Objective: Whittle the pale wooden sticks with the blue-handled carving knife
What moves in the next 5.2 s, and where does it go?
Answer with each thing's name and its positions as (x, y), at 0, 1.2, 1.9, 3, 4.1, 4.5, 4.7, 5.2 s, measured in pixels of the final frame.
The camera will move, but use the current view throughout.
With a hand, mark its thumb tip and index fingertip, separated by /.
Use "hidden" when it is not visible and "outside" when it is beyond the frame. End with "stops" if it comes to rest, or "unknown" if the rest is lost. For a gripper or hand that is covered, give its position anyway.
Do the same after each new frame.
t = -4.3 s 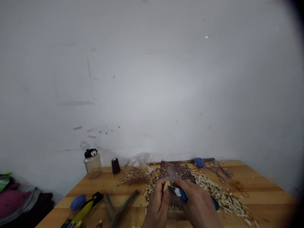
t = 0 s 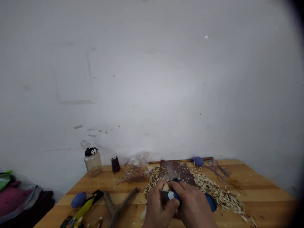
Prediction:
blue-handled carving knife: (189, 198) (191, 198) (191, 199) (198, 190) (186, 200) (199, 193) (193, 194) (191, 195)
pale peeled forked stick: (161, 196) (141, 209) (145, 214) (161, 199) (155, 200) (170, 213) (167, 209) (165, 209)
left hand: (177, 200)/(170, 198) (177, 197)/(169, 188) (174, 193)/(170, 194) (165, 189)/(164, 198) (176, 200)/(171, 198) (168, 187)/(170, 187) (167, 185)/(171, 182) (175, 200)/(173, 192)
right hand: (177, 203)/(169, 189) (184, 195)/(172, 185) (184, 194)/(173, 185) (191, 183)/(182, 174) (178, 197)/(167, 188) (189, 187)/(181, 177) (185, 191)/(174, 182) (185, 191)/(173, 182)

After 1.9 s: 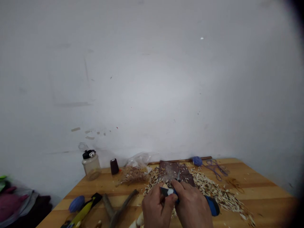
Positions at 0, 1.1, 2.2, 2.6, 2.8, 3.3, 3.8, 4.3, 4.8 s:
blue-handled carving knife: (190, 199) (197, 190) (185, 201) (197, 193) (191, 195) (190, 196) (189, 195) (188, 197) (187, 197)
pale peeled forked stick: (143, 217) (159, 201) (154, 202) (168, 215) (165, 211) (164, 210) (163, 209) (162, 193) (164, 192)
left hand: (172, 194)/(169, 196) (164, 191)/(163, 199) (174, 201)/(170, 199) (166, 188)/(168, 188) (166, 186)/(170, 183) (173, 201)/(172, 193) (174, 200)/(169, 197) (177, 203)/(169, 198) (175, 204)/(169, 202)
right hand: (183, 194)/(172, 186) (190, 183)/(181, 174) (177, 198)/(166, 189) (188, 187)/(179, 178) (184, 191)/(173, 183) (184, 191)/(172, 183) (184, 192)/(171, 183) (184, 195)/(170, 184) (182, 195)/(169, 185)

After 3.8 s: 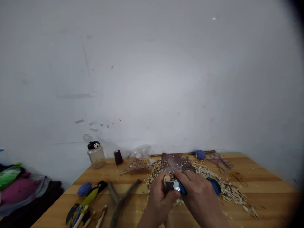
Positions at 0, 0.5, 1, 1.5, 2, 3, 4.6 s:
blue-handled carving knife: (192, 186) (192, 189) (190, 188) (189, 184) (193, 184) (191, 188) (210, 181)
pale peeled forked stick: (166, 199) (166, 183) (167, 183) (165, 187) (164, 188) (166, 182) hidden
left hand: (178, 191)/(173, 188) (180, 194)/(172, 189) (179, 195)/(172, 192) (178, 187)/(174, 188) (170, 181)/(168, 191) (180, 194)/(173, 189) unknown
right hand: (187, 184)/(174, 175) (187, 186)/(173, 176) (185, 186)/(172, 176) (185, 181)/(173, 172) (190, 178)/(179, 169) (187, 185)/(172, 176) (195, 174)/(187, 164)

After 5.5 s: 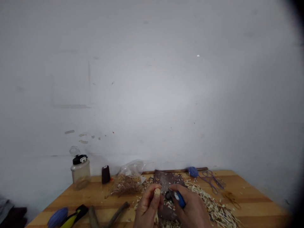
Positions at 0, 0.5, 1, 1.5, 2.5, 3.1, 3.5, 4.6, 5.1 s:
blue-handled carving knife: (184, 204) (191, 194) (181, 197) (187, 203) (183, 209) (182, 209) (182, 211) (176, 214) (177, 212)
pale peeled forked stick: (157, 195) (161, 205) (155, 208) (143, 209) (138, 218) (134, 222) (132, 225) (133, 218) (135, 218)
left hand: (158, 193)/(159, 187) (144, 184)/(143, 182) (164, 200)/(164, 189) (161, 197)/(162, 195) (166, 210)/(165, 205) (169, 212)/(165, 199) (168, 211)/(163, 212) (163, 215)/(160, 214) (164, 215)/(161, 211)
right hand: (172, 197)/(167, 194) (177, 184)/(175, 187) (166, 189)/(166, 191) (174, 196)/(172, 194) (178, 205)/(167, 198) (178, 205)/(166, 198) (178, 206)/(166, 195) (168, 212)/(159, 207) (172, 209)/(162, 202)

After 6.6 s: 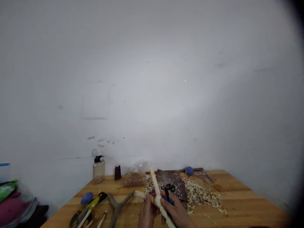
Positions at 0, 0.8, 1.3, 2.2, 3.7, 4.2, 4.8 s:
blue-handled carving knife: (170, 204) (187, 213) outside hidden (175, 176) (176, 175) (172, 179)
pale peeled forked stick: (158, 200) outside outside outside (160, 179) (167, 188) (151, 188)
left hand: (149, 193)/(156, 199) (157, 209)/(162, 214) outside outside (164, 178)/(166, 183) (159, 174)/(162, 172) (166, 180)/(168, 178)
right hand: (163, 200)/(158, 201) (181, 196)/(178, 200) outside unknown

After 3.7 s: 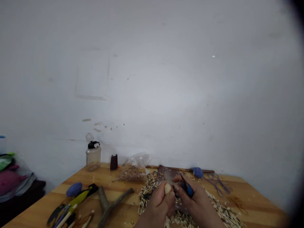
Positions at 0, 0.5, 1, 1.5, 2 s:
pale peeled forked stick: (167, 191) (176, 208) (151, 202) (150, 196) (145, 194)
left hand: (174, 192)/(175, 198) (166, 182)/(169, 178) (176, 195)/(178, 189) (168, 187)/(170, 191) (165, 186)/(166, 190)
right hand: (175, 186)/(171, 185) (179, 182)/(176, 188) (174, 184)/(173, 188) (182, 188)/(178, 182) (183, 185)/(179, 179)

